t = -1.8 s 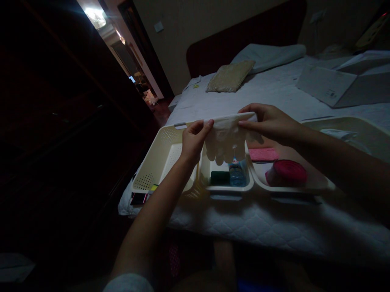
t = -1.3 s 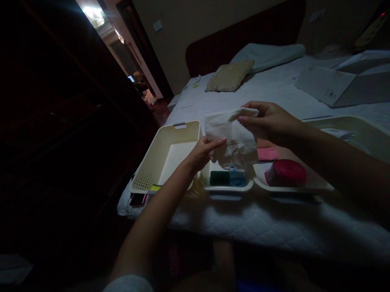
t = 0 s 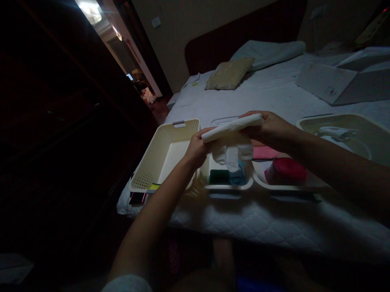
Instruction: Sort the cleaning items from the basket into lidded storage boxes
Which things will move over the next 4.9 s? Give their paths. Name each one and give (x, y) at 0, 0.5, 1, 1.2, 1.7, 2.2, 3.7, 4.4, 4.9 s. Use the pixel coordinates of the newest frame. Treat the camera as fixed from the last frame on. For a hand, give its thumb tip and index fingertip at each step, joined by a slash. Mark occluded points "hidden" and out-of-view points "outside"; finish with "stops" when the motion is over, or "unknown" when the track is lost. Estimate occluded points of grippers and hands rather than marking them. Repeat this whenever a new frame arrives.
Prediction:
white rubber glove: (232, 138) (233, 141) (230, 141) (226, 141) (231, 139) (230, 141) (230, 145) stops
left hand: (222, 137)/(219, 131) (219, 143)/(217, 139) (214, 139)/(210, 139) (215, 137)/(213, 129) (226, 140)/(223, 134) (228, 146)/(224, 141) (223, 147)/(221, 140) (219, 134)/(220, 136) (225, 147)/(219, 139)
right hand: (236, 133)/(239, 125) (243, 133)/(240, 134) (248, 116)/(240, 136) (233, 139)/(237, 137) (235, 139)/(231, 122) (235, 144)/(237, 140) (230, 145)/(227, 142) (232, 139)/(231, 141) (230, 136)/(223, 131)

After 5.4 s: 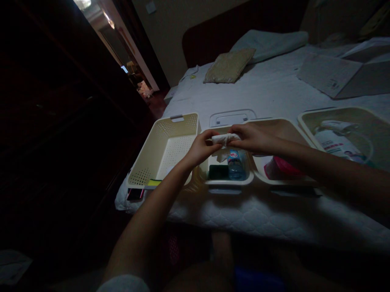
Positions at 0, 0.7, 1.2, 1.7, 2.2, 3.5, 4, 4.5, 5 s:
white rubber glove: (224, 144) (213, 147) (209, 156) (209, 157) (207, 158) hidden hidden hidden (210, 158)
clear pump soap bottle: hidden hidden hidden hidden hidden (176, 177) (178, 177) (179, 172) (179, 149)
left hand: (223, 147)/(219, 139) (212, 149)/(209, 140) (200, 145)/(199, 140) (201, 146)/(201, 141) (201, 146)/(200, 141) (163, 156)/(161, 155) (164, 158)/(162, 158) (164, 158)/(162, 159) (168, 147)/(169, 150)
right hand: (228, 143)/(228, 141) (221, 146)/(221, 144) (216, 155)/(215, 154) (212, 160)/(211, 158) (215, 159)/(212, 160) (177, 174)/(166, 162) (176, 181)/(173, 176) (173, 164)/(168, 157) (178, 132)/(171, 120)

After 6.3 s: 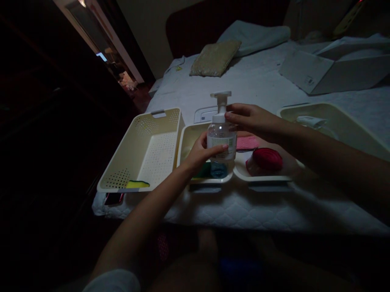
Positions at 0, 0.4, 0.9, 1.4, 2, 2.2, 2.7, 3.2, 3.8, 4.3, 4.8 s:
clear pump soap bottle: (221, 137) (224, 142) (224, 138) (220, 133) (218, 135) (218, 138) (224, 134) (222, 137) (220, 138) (225, 135) (250, 122)
left hand: (229, 145)/(220, 133) (229, 152)/(221, 139) (225, 148)/(215, 138) (234, 149)/(212, 133) (209, 141)/(220, 139) (205, 141)/(221, 139) (224, 150)/(217, 139) (219, 154)/(217, 141) (217, 155)/(218, 141) (224, 151)/(221, 140) (257, 138)/(242, 127)
right hand: (220, 115)/(218, 116) (225, 116)/(222, 117) (220, 115)/(227, 119) (213, 104)/(226, 109) (222, 107)/(220, 117) (221, 107)/(218, 120) (221, 104)/(225, 114) (220, 108)/(223, 119) (220, 117)/(221, 123) (223, 114)/(224, 120) unknown

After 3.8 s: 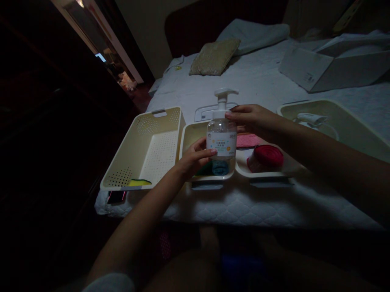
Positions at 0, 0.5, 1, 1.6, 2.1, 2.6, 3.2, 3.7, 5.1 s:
clear pump soap bottle: (221, 135) (225, 132) (246, 120) (321, 119) (323, 137) (306, 148) (299, 150) (299, 151) (304, 131)
left hand: (218, 151)/(219, 139) (225, 148)/(221, 137) (257, 135)/(243, 124) (328, 142)/(313, 128) (318, 156)/(307, 155) (308, 160)/(312, 159) (309, 157)/(303, 158) (308, 157)/(302, 157) (215, 128)/(211, 123)

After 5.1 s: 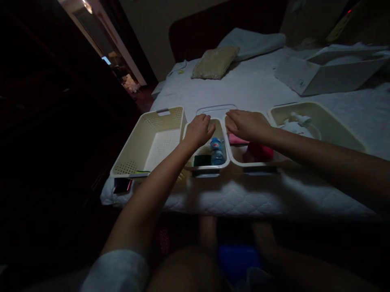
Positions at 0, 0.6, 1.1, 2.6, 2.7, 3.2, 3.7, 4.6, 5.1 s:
yellow and green sponge: (142, 172) (142, 172) (142, 172) hidden (152, 157) (150, 144) (148, 139) (150, 145) (151, 143)
left hand: (213, 125)/(210, 120) (152, 142)/(150, 137) (151, 154)/(151, 149) unknown
right hand: (227, 125)/(225, 117) (166, 138)/(163, 130) (158, 149)/(155, 140) (162, 159)/(165, 154) (157, 152)/(162, 148) (150, 140)/(156, 141) (153, 140)/(155, 139) (153, 140)/(154, 138) (155, 140)/(157, 138)

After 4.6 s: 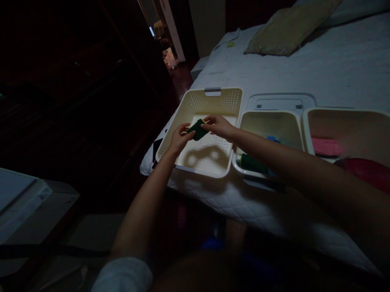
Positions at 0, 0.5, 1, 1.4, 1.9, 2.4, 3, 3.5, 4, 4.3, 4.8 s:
yellow and green sponge: (197, 130) (198, 127) (219, 104) (310, 86) outside outside outside outside outside stops
left hand: (197, 132)/(191, 126) (196, 128)/(191, 127) (218, 102)/(208, 101) (302, 84)/(286, 81) outside outside outside unknown

